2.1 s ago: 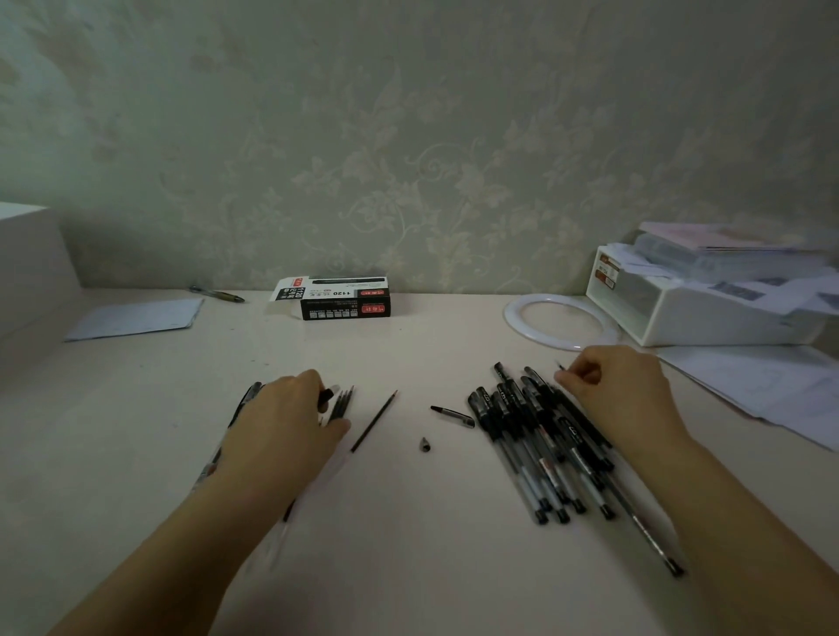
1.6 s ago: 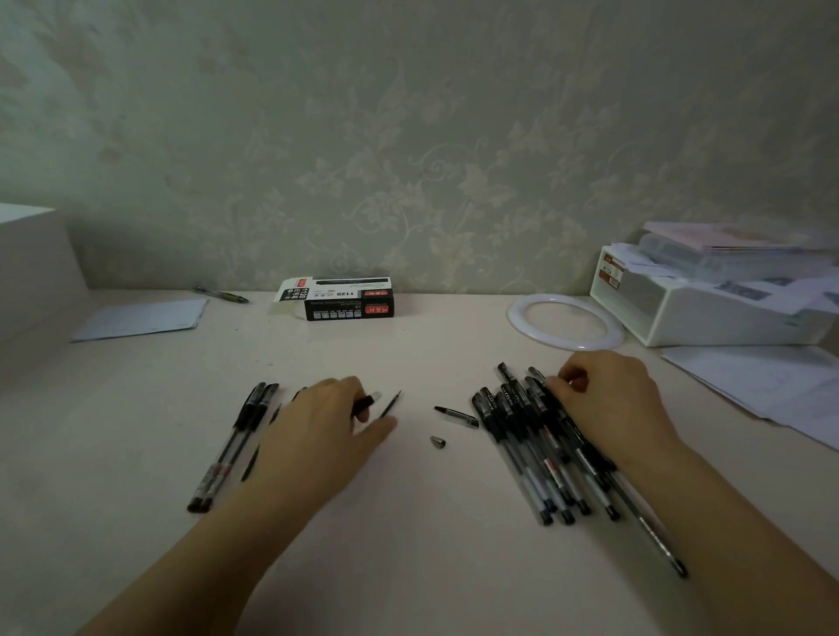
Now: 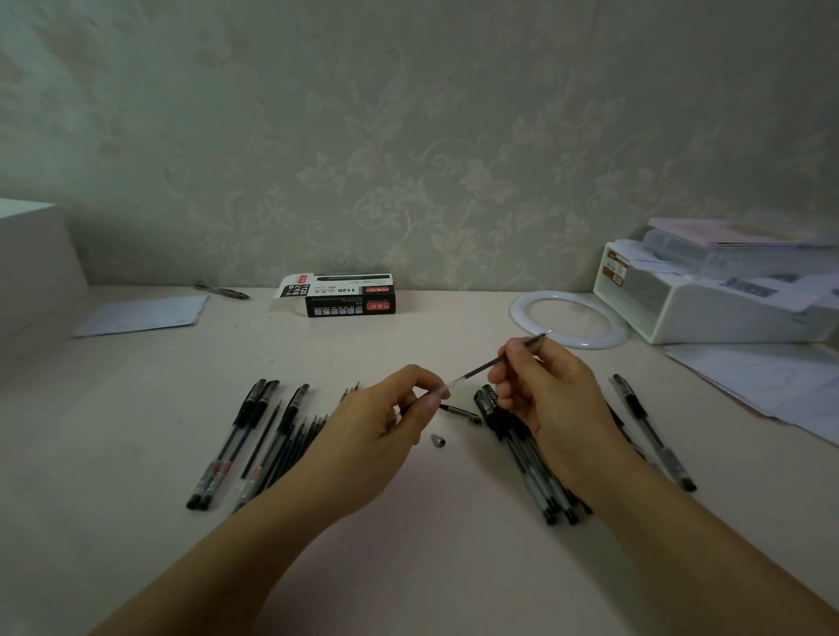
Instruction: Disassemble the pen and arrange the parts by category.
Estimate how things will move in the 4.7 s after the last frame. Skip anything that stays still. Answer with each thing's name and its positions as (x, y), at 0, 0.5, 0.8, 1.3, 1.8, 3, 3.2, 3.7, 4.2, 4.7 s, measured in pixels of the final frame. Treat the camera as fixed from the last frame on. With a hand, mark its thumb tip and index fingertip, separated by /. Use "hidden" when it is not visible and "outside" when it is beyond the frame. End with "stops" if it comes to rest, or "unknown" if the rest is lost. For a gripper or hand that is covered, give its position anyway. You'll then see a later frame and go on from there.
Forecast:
thin black ink refill: (490, 363) (418, 398) hidden hidden hidden hidden hidden hidden hidden hidden
silver cone pen tip: (438, 441) (448, 418) (453, 404) (463, 383) (454, 390) (449, 412) (445, 409) (434, 385) (434, 409) hidden
left hand: (438, 394)/(451, 397) (431, 394)/(450, 379) (425, 397)/(444, 393) (431, 400)/(450, 397) (439, 402)/(456, 399) (447, 422)/(447, 420) (442, 415)/(440, 420) (423, 394)/(421, 398) (422, 412)/(422, 411) (433, 415)/(417, 416)
right hand: (507, 342)/(492, 357) (418, 444)/(420, 430) (448, 425)/(445, 429) (463, 378)/(461, 374) (458, 381)/(455, 377) (445, 388)/(457, 433) (443, 392)/(451, 422) (453, 392)/(456, 389) (442, 411)/(443, 408) (447, 414)/(438, 405)

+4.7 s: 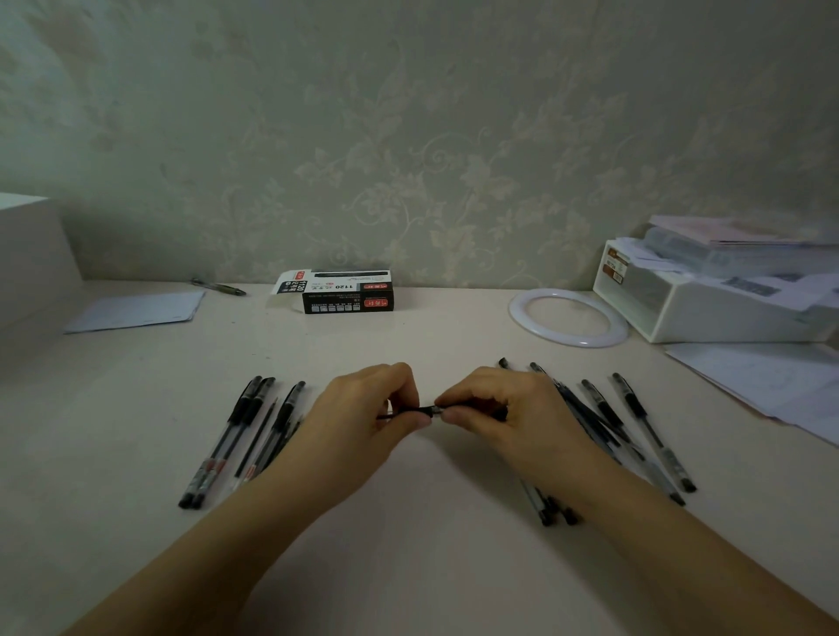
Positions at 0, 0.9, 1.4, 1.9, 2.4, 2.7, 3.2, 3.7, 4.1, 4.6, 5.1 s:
clear pen barrel with black grip: (400, 413) (312, 354) (280, 394) (253, 441) stops
clear and black pen cap: (448, 410) (337, 335) (292, 381) (289, 387) stops
clear pen barrel with black grip: (518, 467) (518, 467) (509, 463) (428, 407) (402, 416) (402, 409) (395, 391) (405, 409) stops
clear and black pen cap: hidden (480, 395) (470, 405) (465, 371) (461, 384) (458, 392) (453, 407) stops
silver cone pen tip: hidden hidden hidden hidden hidden hidden (423, 371) (437, 401) (440, 398) (444, 394) (449, 390)
left hand: (430, 414)/(414, 415) (321, 344)/(311, 349) (273, 390)/(263, 396) (455, 398)/(452, 407) (440, 401)/(426, 418) (445, 396)/(405, 421) (414, 390)/(399, 396) (428, 408)/(428, 410) (438, 403)/(437, 414) (440, 402)/(432, 411) (432, 395)/(431, 408)
right hand: (445, 412)/(435, 404) (471, 396)/(497, 402) (469, 413)/(494, 426) (444, 386)/(437, 409) (438, 390)/(439, 404) (443, 377)/(442, 397) (456, 412)/(457, 412) (442, 388)/(440, 404) (442, 390)/(440, 412) (447, 384)/(445, 407) (449, 378)/(442, 384)

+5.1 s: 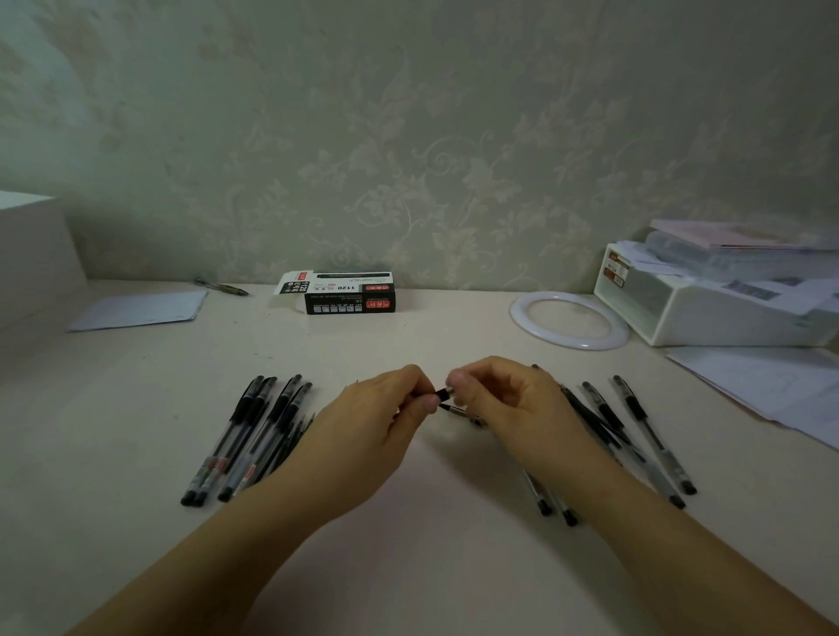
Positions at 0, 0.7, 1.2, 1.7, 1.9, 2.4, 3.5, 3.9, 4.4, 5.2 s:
clear pen barrel with black grip: (410, 404) (406, 398) (408, 404) (411, 405) (409, 395) (342, 391) (335, 395) (357, 377) (405, 399) (405, 404)
silver cone pen tip: (451, 389) (474, 380) (464, 409) (454, 437) stops
thin black ink refill: hidden (451, 377) (453, 383) (466, 375) (566, 373) (565, 379) hidden hidden hidden hidden
thin black ink refill: hidden hidden hidden hidden hidden hidden (341, 408) (381, 380) (455, 403) (499, 361)
left hand: (434, 395)/(432, 408) (422, 387)/(421, 401) (426, 392)/(423, 406) (436, 395)/(431, 404) (426, 389)/(419, 400) (365, 388)/(347, 394) (337, 395)/(318, 413) (369, 381)/(353, 398) (436, 397)/(427, 416) (431, 395)/(449, 392)
right hand: (451, 378)/(444, 385) (473, 375)/(474, 377) (437, 431)/(442, 421) (495, 352)/(480, 360) (588, 311)/(575, 318) (564, 377)/(572, 388) (510, 375)/(506, 378) (473, 375)/(469, 377) (467, 376)/(462, 386) (524, 345)/(511, 348)

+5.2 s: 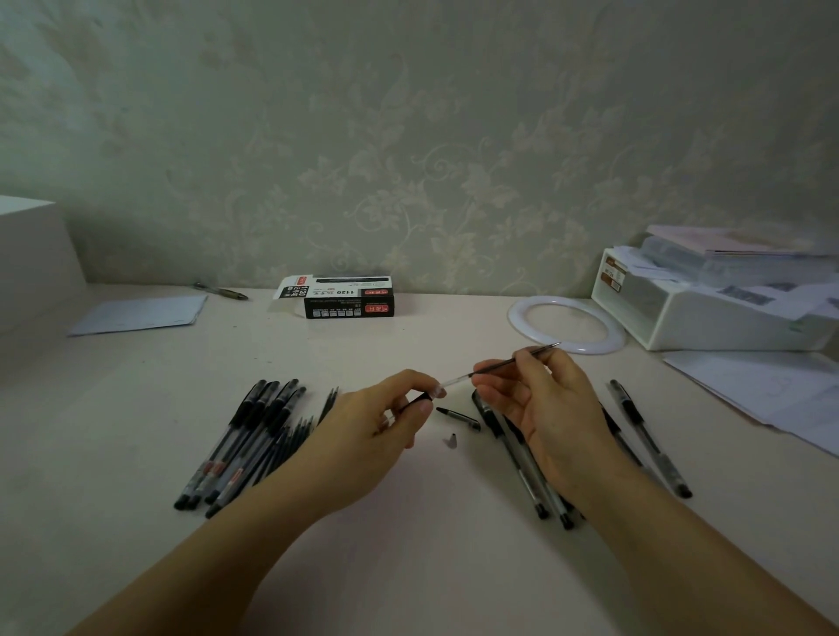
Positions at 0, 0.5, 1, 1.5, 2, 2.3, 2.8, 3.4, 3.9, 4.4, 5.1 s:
clear pen barrel with black grip: (404, 408) (406, 411) (399, 413) (404, 423) (404, 420) (409, 423) (404, 408) (390, 412) (399, 418) (404, 408) (330, 357)
clear and black pen cap: (459, 417) (459, 417) (459, 417) hidden hidden hidden hidden (465, 397) (454, 411) (453, 407) (361, 342)
silver cone pen tip: (451, 441) (451, 441) (447, 425) (442, 410) (442, 412) (453, 413) (446, 407) (428, 403) (436, 413) hidden hidden
thin black ink refill: (497, 366) (462, 379) (434, 394) hidden hidden hidden hidden hidden hidden hidden hidden
left hand: (429, 399)/(447, 396) (434, 402)/(450, 399) (425, 403)/(441, 402) (438, 414)/(452, 410) (434, 413)/(445, 417) (440, 417)/(448, 419) (434, 409)/(443, 405) (410, 404)/(418, 407) (428, 417)/(417, 411) (434, 409)/(419, 414) (337, 351)/(328, 356)
right hand: (521, 350)/(508, 352) (464, 374)/(458, 381) (455, 410)/(453, 413) (448, 415)/(442, 403) (443, 400)/(448, 412) (453, 390)/(458, 432) (445, 397)/(448, 423) (460, 398)/(463, 398) (441, 416)/(431, 408) (446, 413)/(435, 401) (471, 390)/(474, 376)

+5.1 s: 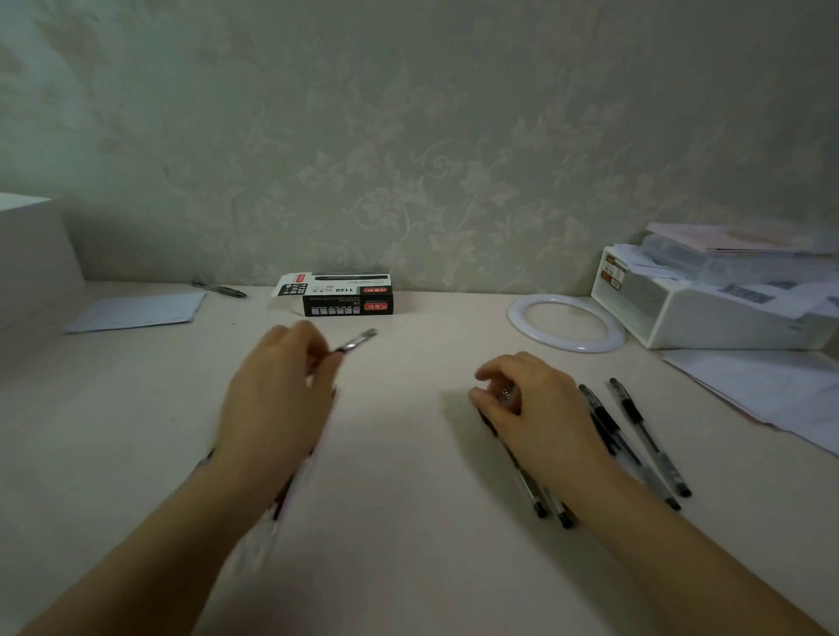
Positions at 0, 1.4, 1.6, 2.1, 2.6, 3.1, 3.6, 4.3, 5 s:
clear pen barrel with black grip: (328, 355) (253, 442) stops
clear and black pen cap: (359, 340) (293, 388) stops
clear pen barrel with black grip: (514, 460) (421, 407) (412, 414) (404, 414) (387, 385) (405, 410) (410, 405) (412, 409) (418, 399)
clear and black pen cap: hidden (466, 382) (466, 390) (472, 380) (478, 369) (455, 431) (454, 444) stops
silver cone pen tip: hidden hidden hidden hidden (423, 359) (440, 397) (443, 402) (450, 402) (483, 384)
left hand: (335, 349)/(326, 354) (432, 412)/(438, 411) (441, 411)/(443, 424) (447, 395)/(416, 438) (422, 366)/(383, 400) (425, 406)/(411, 414) (434, 403)/(437, 414) (437, 407)/(436, 416) (427, 395)/(450, 385)
right hand: (470, 388)/(473, 375) (446, 381)/(445, 394) (442, 393)/(441, 400) (444, 372)/(449, 399) (471, 361)/(478, 365) (453, 416)/(453, 408) (442, 399)/(439, 404) (445, 390)/(444, 401) (479, 368)/(481, 376)

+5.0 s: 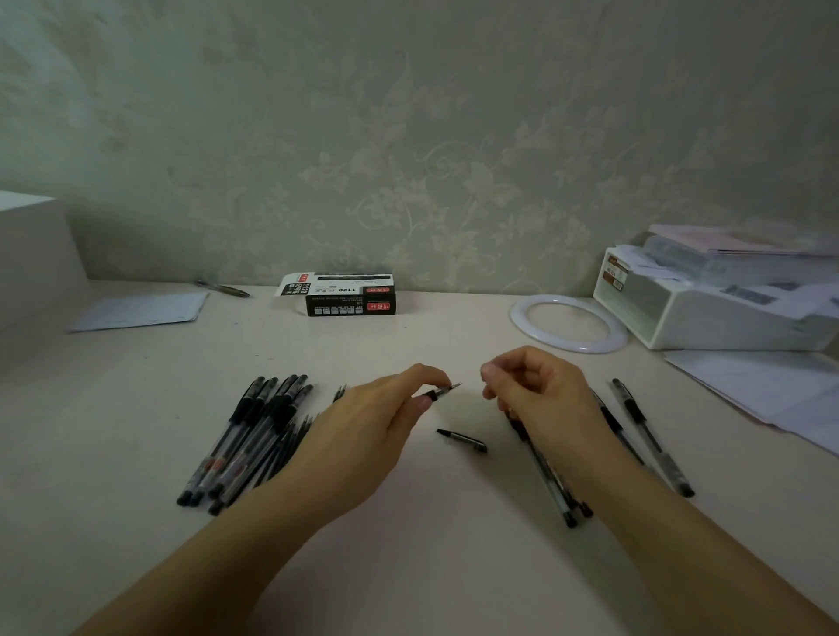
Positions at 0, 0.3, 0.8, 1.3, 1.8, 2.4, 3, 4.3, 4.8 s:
clear pen barrel with black grip: (422, 399) (425, 398) (423, 403) (426, 393) (418, 391) (358, 384) (324, 404) (409, 401) (413, 397)
silver cone pen tip: (486, 383) (483, 393) (478, 411) (472, 430) stops
thin black ink refill: (454, 387) (453, 386) (453, 390) (466, 373) (486, 360) (555, 379) hidden hidden hidden
thin black ink refill: hidden hidden hidden hidden hidden hidden (335, 417) (479, 373) (501, 360)
left hand: (431, 394)/(454, 384) (427, 396)/(457, 380) (425, 402)/(457, 383) (438, 391)/(468, 369) (424, 391)/(443, 358) (375, 382)/(373, 378) (337, 414)/(318, 420) (438, 395)/(443, 392) (432, 389)/(449, 388)
right hand: (483, 368)/(485, 376) (448, 428)/(465, 429) (461, 422)/(460, 422) (455, 376)/(442, 384) (525, 339)/(508, 348) (558, 377)/(568, 390) (517, 373)/(520, 381) (492, 357)/(483, 370) (515, 348)/(501, 356)

